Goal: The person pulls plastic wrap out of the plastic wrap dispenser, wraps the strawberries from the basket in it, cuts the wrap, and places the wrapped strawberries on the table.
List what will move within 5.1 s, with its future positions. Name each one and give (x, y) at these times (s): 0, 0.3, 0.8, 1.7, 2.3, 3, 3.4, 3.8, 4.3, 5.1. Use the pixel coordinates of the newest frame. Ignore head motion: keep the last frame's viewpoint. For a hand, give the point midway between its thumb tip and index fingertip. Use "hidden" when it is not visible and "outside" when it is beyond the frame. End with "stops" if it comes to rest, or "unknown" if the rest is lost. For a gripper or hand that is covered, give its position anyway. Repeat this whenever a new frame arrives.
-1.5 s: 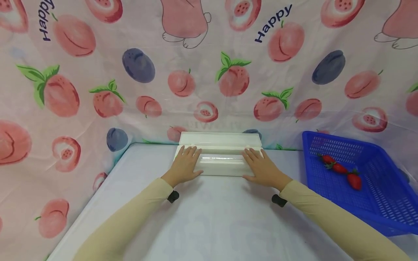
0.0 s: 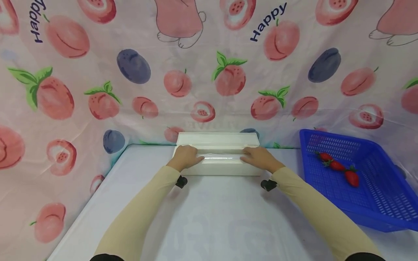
clear plastic wrap sheet: (219, 156) (220, 155) (220, 154) (221, 151) (220, 150) (220, 149) (219, 147) (219, 146) (219, 143) (219, 139)
left hand: (200, 158) (197, 156) (190, 153) (191, 149) (183, 148) (184, 143) (181, 139) (180, 135) (180, 129) (176, 123)
right hand: (243, 154) (246, 155) (250, 155) (254, 148) (255, 144) (255, 141) (255, 138) (258, 134) (260, 127) (263, 119)

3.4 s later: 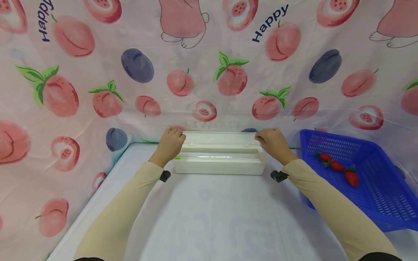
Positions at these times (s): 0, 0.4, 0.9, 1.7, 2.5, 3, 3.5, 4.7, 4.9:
clear plastic wrap sheet: (221, 146) (220, 145) (220, 142) (220, 138) (221, 143) (221, 164) (222, 186) stops
left hand: (183, 138) (182, 134) (182, 128) (178, 121) (178, 129) (176, 171) (179, 202) (187, 201) (186, 193)
right hand: (256, 138) (259, 133) (261, 127) (264, 119) (267, 125) (272, 162) (267, 201) (254, 205) (254, 199)

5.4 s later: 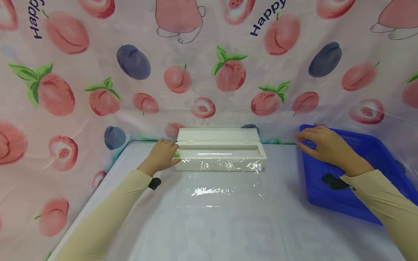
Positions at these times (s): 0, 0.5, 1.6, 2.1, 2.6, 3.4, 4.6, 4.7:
red strawberry: (351, 172) (351, 172) (351, 172) (339, 171) (336, 170) (335, 162) (270, 149) (267, 151)
right hand: (294, 142) (343, 133) (351, 167) (338, 167) (336, 174) (336, 165) (272, 152) (268, 153)

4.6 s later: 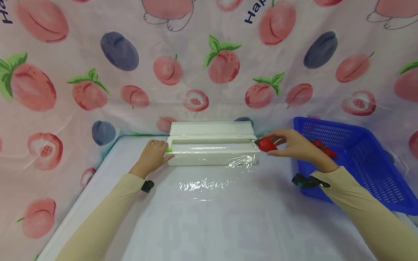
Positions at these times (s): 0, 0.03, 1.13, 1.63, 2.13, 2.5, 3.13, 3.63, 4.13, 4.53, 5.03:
red strawberry: (266, 145) (262, 147) (217, 185) (217, 186) (217, 185) stops
left hand: (171, 152) (171, 152) (171, 151) (171, 150) (173, 146) (191, 158) (212, 182) (210, 181) (203, 185) (193, 191) (197, 184)
right hand: (266, 146) (262, 148) (217, 185) (217, 186) (218, 185) (222, 185) (224, 185) (223, 183) (234, 186) (242, 193) (241, 189)

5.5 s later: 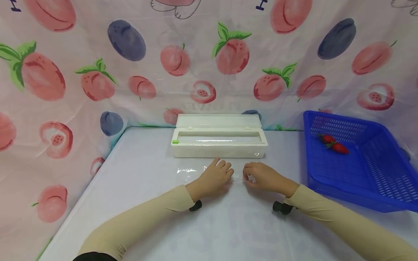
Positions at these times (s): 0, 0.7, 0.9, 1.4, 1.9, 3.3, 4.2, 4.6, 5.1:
red strawberry: (223, 176) (224, 177) (224, 176) (224, 175) (221, 172) (221, 168) stops
clear plastic wrap sheet: (233, 167) (229, 163) (229, 162) (226, 160) (221, 159) (220, 158) (221, 156) stops
left hand: (229, 179) (223, 175) (223, 175) (222, 173) (222, 168) (216, 167) (218, 162) (215, 164) (218, 164)
right hand: (247, 181) (249, 174) (248, 171) (234, 170) (227, 175) (226, 168) stops

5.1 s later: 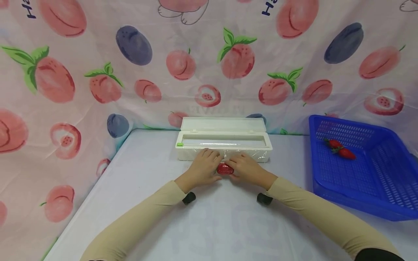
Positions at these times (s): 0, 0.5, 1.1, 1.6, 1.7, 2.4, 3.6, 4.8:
left hand: (222, 168) (222, 165) (221, 161) (219, 160) (218, 159) (217, 159) (215, 162) (218, 165)

